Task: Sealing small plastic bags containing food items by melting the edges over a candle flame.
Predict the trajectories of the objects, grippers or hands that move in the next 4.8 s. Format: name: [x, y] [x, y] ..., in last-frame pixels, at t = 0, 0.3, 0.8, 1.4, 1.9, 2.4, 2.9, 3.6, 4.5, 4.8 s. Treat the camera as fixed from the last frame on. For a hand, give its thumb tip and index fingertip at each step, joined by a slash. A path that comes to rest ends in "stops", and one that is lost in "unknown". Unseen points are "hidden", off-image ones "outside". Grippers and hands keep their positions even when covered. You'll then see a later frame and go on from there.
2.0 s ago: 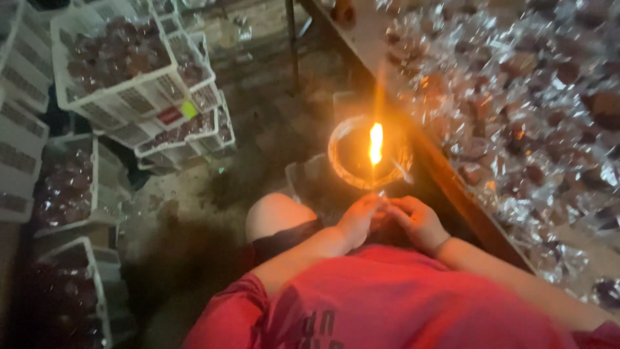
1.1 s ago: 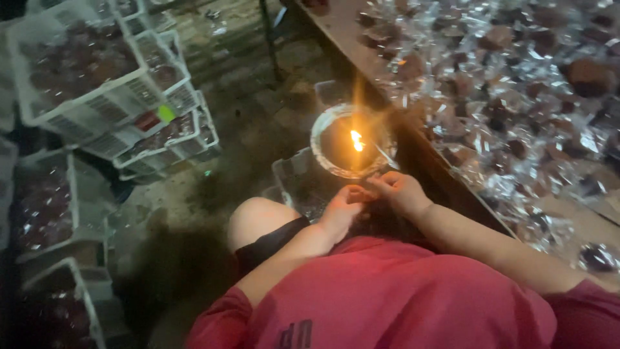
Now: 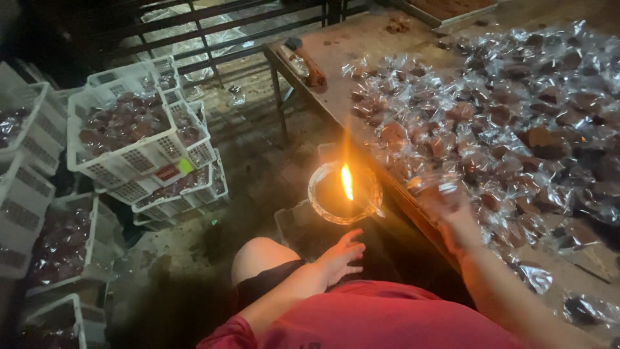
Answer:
small plastic bag of brown food: [438, 196] [379, 239] [360, 244] [362, 219] [358, 250] hidden hidden hidden hidden hidden
small plastic bag of brown food: hidden hidden hidden hidden [523, 220] [499, 194] [519, 189] [365, 260] [363, 250] [370, 251]
left hand: [365, 246]/[359, 231] [372, 248]/[370, 238] [357, 238]/[363, 230] [359, 236]/[351, 225] [359, 256]/[358, 240] [342, 247]/[329, 237] [345, 249]/[343, 249] [371, 273]/[368, 243] [361, 263]/[360, 240] [365, 257]/[363, 251]
right hand: [422, 202]/[436, 191] [381, 226]/[391, 226] [359, 240]/[361, 237] [357, 210]/[360, 215] [400, 210]/[397, 202] [493, 194]/[501, 189] [501, 189]/[519, 175] [369, 272]/[353, 239] [365, 257]/[368, 249] [362, 248]/[371, 249]

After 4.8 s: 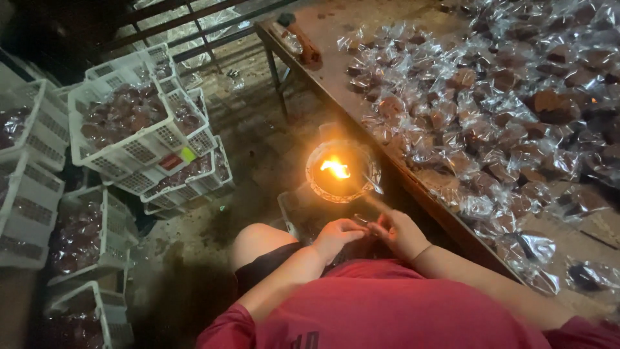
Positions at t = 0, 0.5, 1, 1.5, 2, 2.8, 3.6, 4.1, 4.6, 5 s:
small plastic bag of brown food: [368, 229] [355, 230] [353, 195] [363, 223] hidden hidden hidden hidden hidden hidden
small plastic bag of brown food: hidden hidden hidden [477, 209] [492, 176] [362, 234] [360, 225] [355, 199] [362, 223] hidden
left hand: [366, 235]/[365, 230] [359, 219]/[354, 220] [339, 209]/[339, 209] [355, 240]/[359, 227] [352, 234]/[344, 223] [382, 243]/[376, 224] [331, 207]/[334, 208] [351, 216]/[345, 207] [354, 239]/[357, 222] [356, 224]/[353, 218]
right hand: [361, 226]/[371, 227] [357, 236]/[362, 232] [356, 191]/[363, 196] [361, 219]/[364, 214] [479, 184]/[487, 171] [360, 234]/[361, 230] [359, 219]/[363, 220] [353, 188]/[358, 188] [385, 187]/[387, 181] [440, 170]/[449, 169]

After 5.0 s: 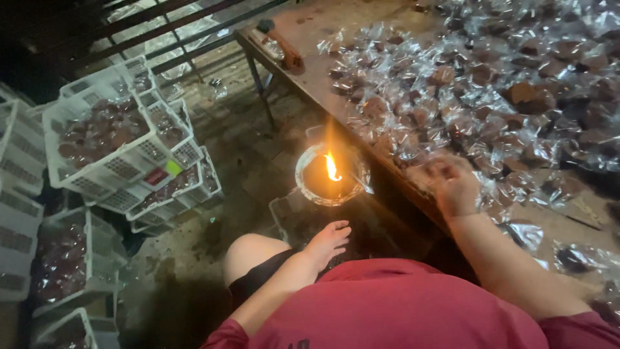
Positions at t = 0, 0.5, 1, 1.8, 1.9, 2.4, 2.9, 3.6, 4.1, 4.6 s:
small plastic bag of brown food: [433, 174] [355, 234] [360, 226] [348, 215] [355, 203] [348, 220] [306, 230] hidden hidden hidden
left hand: [350, 228]/[346, 222] [361, 243]/[358, 225] [353, 228]/[352, 225] [320, 208]/[318, 205] [323, 210]/[323, 208] [345, 228]/[345, 214] [305, 233]/[299, 223] [293, 227]/[282, 220] [246, 271]/[233, 261] [245, 265]/[240, 256]
right hand: [428, 168]/[436, 167] [356, 235]/[360, 228] [361, 239]/[375, 189] [351, 205]/[355, 208] [352, 192]/[358, 196] [353, 218]/[363, 224] [436, 179]/[437, 172] [432, 186]/[435, 184] [432, 185]/[431, 188] [436, 189]/[433, 192]

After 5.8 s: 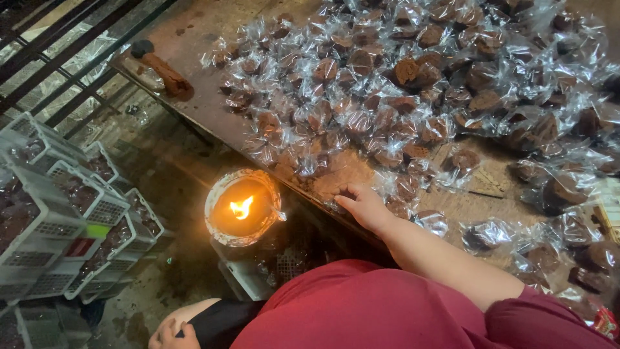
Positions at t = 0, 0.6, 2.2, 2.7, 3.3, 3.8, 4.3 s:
heap of plastic-bagged brown food: [538, 121] [538, 121] [477, 84] [441, 104] [347, 178] [333, 243] [333, 243]
small plastic bag of brown food: hidden hidden hidden hidden [405, 129] [422, 138] [269, 259]
right hand: [337, 198]/[336, 196] [336, 197]/[332, 197] [460, 66]/[493, 68] [441, 87]/[468, 76] [383, 155]/[416, 133] [420, 135]/[438, 122] [256, 250]/[261, 244]

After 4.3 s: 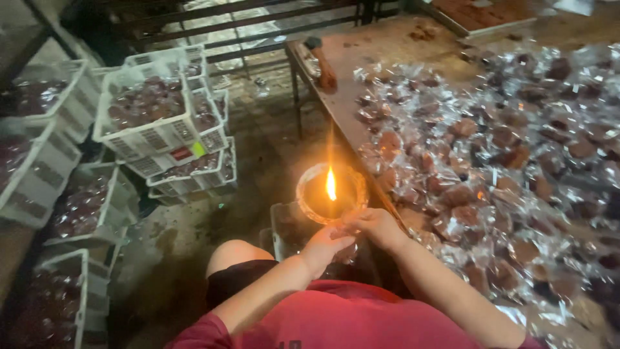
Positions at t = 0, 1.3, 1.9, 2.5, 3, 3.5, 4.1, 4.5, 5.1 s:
small plastic bag of brown food: [346, 238] [345, 220] hidden hidden hidden hidden hidden hidden hidden
small plastic bag of brown food: hidden hidden [403, 184] [366, 216] [342, 239] [344, 250] [348, 213] [339, 241] hidden
left hand: [359, 238]/[352, 228] [334, 235]/[325, 226] [335, 250]/[321, 230] [341, 237]/[335, 218] [338, 233]/[330, 227] [337, 235]/[338, 236] [318, 226]/[319, 224] [341, 255]/[334, 236] [330, 250]/[331, 237]
right hand: [340, 224]/[344, 223] [338, 217]/[341, 216] [397, 197]/[402, 181] [365, 204]/[362, 214] [342, 232]/[346, 230] [342, 233]/[348, 242] [349, 211]/[351, 212] [343, 224]/[346, 236] [449, 203]/[462, 194]

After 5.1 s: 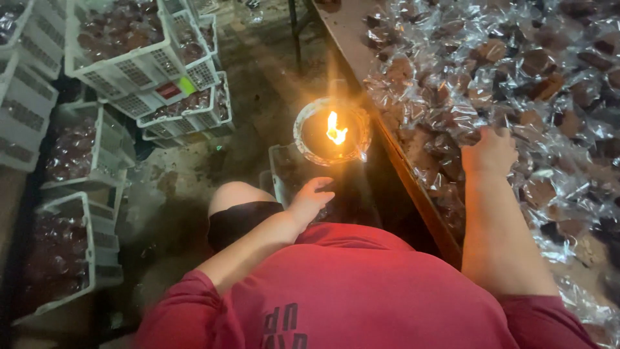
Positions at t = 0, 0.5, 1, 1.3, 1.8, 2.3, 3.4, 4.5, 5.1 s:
small plastic bag of brown food: [477, 131] [343, 178] [343, 186] [341, 188] [353, 157] [340, 190] hidden hidden hidden
small plastic bag of brown food: hidden hidden hidden hidden hidden hidden [346, 177] [345, 158] [338, 186]
left hand: [331, 194]/[332, 180] [330, 169]/[347, 172] [347, 190]/[340, 170] [337, 180]/[338, 181] [312, 164]/[311, 160] [337, 195]/[336, 188] [343, 188]/[335, 171] [316, 170]/[314, 165] [338, 195]/[334, 171]
right hand: [464, 144]/[479, 134] [335, 203]/[328, 186] [341, 174]/[347, 173] [343, 175]/[348, 167] [347, 156]/[352, 155] [338, 180]/[348, 177] [359, 160]/[370, 136] [344, 146]/[347, 152] [372, 159]/[374, 149]

